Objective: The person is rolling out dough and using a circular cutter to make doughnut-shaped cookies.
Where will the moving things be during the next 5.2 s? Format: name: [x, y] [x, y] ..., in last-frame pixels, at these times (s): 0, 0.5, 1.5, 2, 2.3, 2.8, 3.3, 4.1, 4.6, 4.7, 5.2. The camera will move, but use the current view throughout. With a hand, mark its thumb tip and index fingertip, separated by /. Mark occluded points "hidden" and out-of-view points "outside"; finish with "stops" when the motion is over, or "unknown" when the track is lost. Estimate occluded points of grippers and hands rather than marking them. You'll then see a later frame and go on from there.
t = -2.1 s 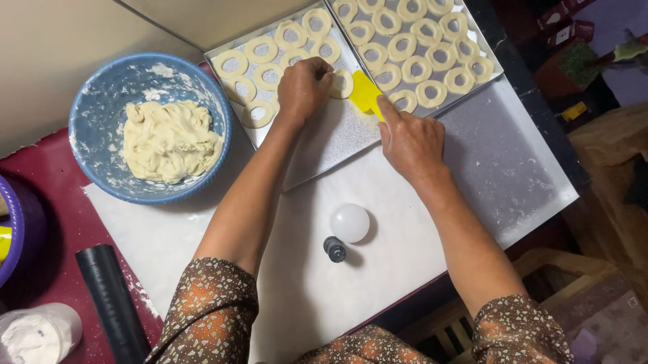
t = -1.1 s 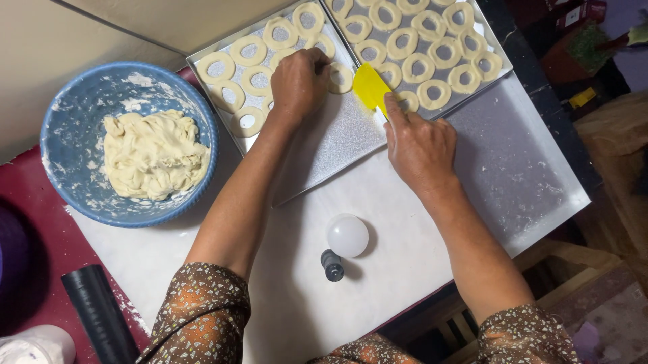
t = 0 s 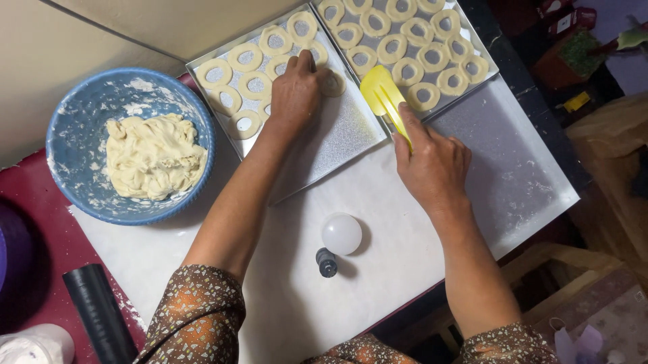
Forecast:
yellow plastic spatula: [389, 101] [406, 107] outside [247, 318] [242, 317] [205, 356] outside stops
cut dough ring: [331, 83] [329, 80] [303, 77] stops
small piece of dough: hidden hidden hidden [198, 326] [189, 345] [204, 304] [173, 238] [121, 125] [153, 205] [161, 223] hidden
left hand: [319, 83]/[328, 74] [309, 85]/[320, 77] [217, 337]/[213, 320] [211, 329]/[180, 315] [192, 347]/[188, 340] [193, 289]/[217, 261] [130, 137]/[142, 125] [136, 121]/[131, 118] [103, 161]/[108, 139] [156, 205]/[173, 184] [161, 270]/[183, 259]
right hand: [398, 137]/[405, 104] [409, 143]/[420, 110] [316, 348]/[298, 326] [297, 296]/[288, 274] [296, 292]/[288, 272] [202, 324]/[176, 295] [170, 128]/[148, 120] [118, 145]/[122, 145] [162, 212]/[148, 187] [178, 233]/[167, 216] [251, 290]/[244, 272]

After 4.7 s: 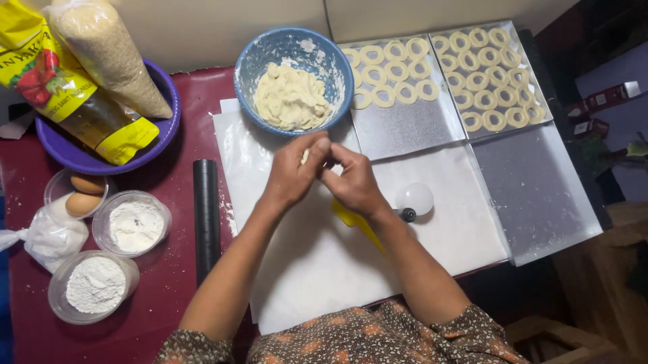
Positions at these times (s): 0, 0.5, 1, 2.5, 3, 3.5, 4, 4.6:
small piece of dough: [307, 156] hidden hidden [319, 256] [320, 253] [321, 249] [323, 245] hidden
left hand: [321, 137]/[322, 133] [271, 202]/[285, 201] [316, 220]/[323, 196] [303, 229]/[322, 209] [301, 225]/[324, 204] [283, 220]/[304, 196] [304, 224]/[326, 203] [280, 211]/[301, 189]
right hand: [316, 167]/[311, 153] [336, 243]/[336, 225] [310, 226]/[313, 194] [307, 231]/[312, 196] [304, 220]/[309, 186] [296, 252]/[297, 207] [310, 211]/[312, 180] [293, 247]/[290, 202]

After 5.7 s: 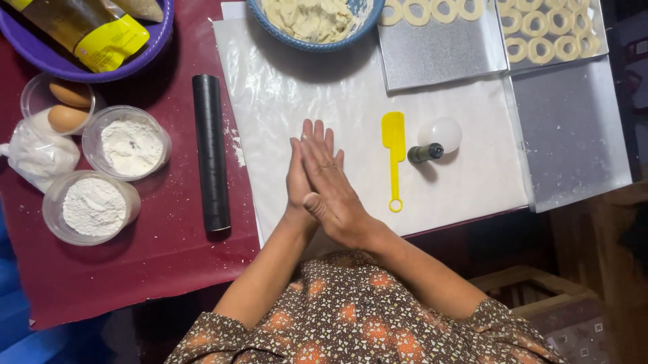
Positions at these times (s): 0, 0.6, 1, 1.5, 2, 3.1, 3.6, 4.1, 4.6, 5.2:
small piece of dough: hidden hidden [324, 189] [339, 170] [338, 178] [335, 184] [334, 173] [329, 182] [333, 167] [325, 170]
left hand: [295, 146]/[309, 118] [319, 154]/[340, 136] [274, 140]/[299, 121] [339, 176]/[346, 173] [337, 181]/[336, 173] [324, 161]/[329, 163] [323, 157]/[322, 171] [321, 157]/[321, 164] [316, 155]/[318, 159] [307, 150]/[306, 146]
right hand: [310, 192]/[307, 139] [334, 132]/[330, 103] [321, 203]/[315, 165] [349, 169]/[340, 155] [349, 183]/[340, 174] [346, 166]/[337, 167] [336, 177]/[337, 161] [334, 174]/[329, 171] [332, 170]/[328, 156] [333, 181]/[329, 172]

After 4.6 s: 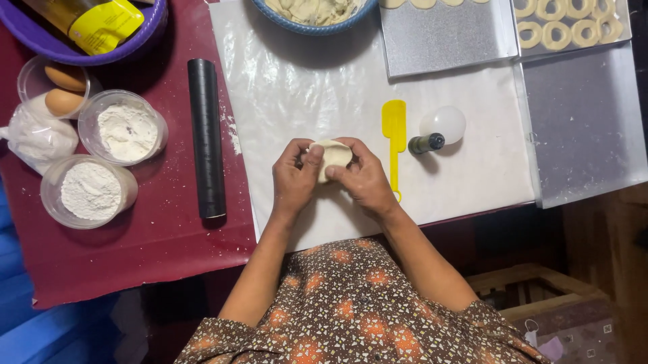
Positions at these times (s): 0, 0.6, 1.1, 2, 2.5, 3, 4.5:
left hand: [315, 146]/[318, 150] [306, 141]/[306, 137] [314, 149]/[321, 153] [318, 163]/[318, 147] [319, 149]/[321, 145] [306, 147]/[304, 136] [299, 176]/[311, 159]
right hand: [332, 162]/[329, 147] [333, 173]/[329, 164] [340, 163]/[338, 159] [335, 162]/[332, 163] [337, 149]/[330, 149] [336, 148]/[334, 148] [330, 192]/[326, 169]

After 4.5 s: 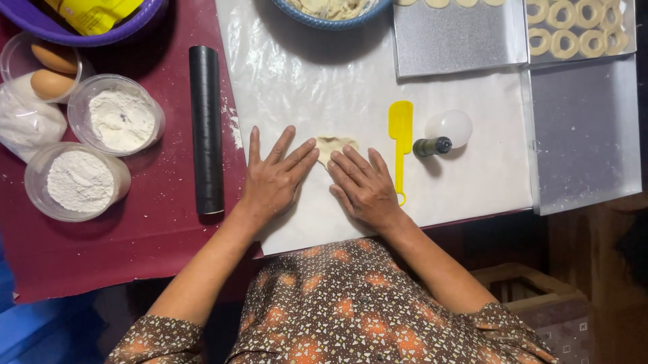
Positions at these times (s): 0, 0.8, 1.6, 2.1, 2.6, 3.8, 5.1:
black rolling pin: [207, 130] [207, 130] [207, 130] [252, 127] [312, 157] [320, 148] [328, 141]
small piece of dough: [334, 150] [324, 151] [344, 138] stops
left hand: [302, 169]/[315, 152] [303, 178]/[321, 154] [255, 170]/[235, 141] [240, 176]/[214, 140] [297, 175]/[296, 139] [311, 153]/[291, 113] [316, 137]/[303, 101]
right hand: [333, 187]/[331, 163] [337, 147]/[323, 129] [387, 166]/[376, 152] [387, 166]/[376, 150] [349, 153]/[355, 140] [352, 139]/[374, 104] [352, 121]/[364, 114]

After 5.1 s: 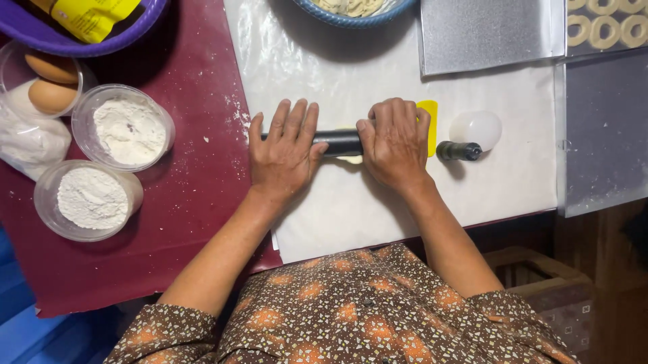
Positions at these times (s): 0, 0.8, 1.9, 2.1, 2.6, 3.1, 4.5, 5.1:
black rolling pin: [334, 143] [348, 131] [340, 101] [342, 99] [338, 95] [330, 97] [323, 125] [334, 156]
small piece of dough: [349, 158] [361, 154] [361, 138] [363, 138] [346, 141] stops
left hand: [322, 138]/[309, 102] [336, 140]/[316, 118] [338, 93]/[320, 88] [341, 120]/[333, 89] [338, 106]/[326, 88] [329, 115]/[323, 83] [321, 143]/[322, 111] [323, 150]/[296, 110]
right hand: [359, 121]/[371, 114] [356, 169]/[353, 160] [355, 171]/[355, 167] [356, 173]/[355, 166] [376, 177]/[377, 168] [405, 160]/[403, 145] [352, 102]/[362, 81] [351, 152]/[381, 113]

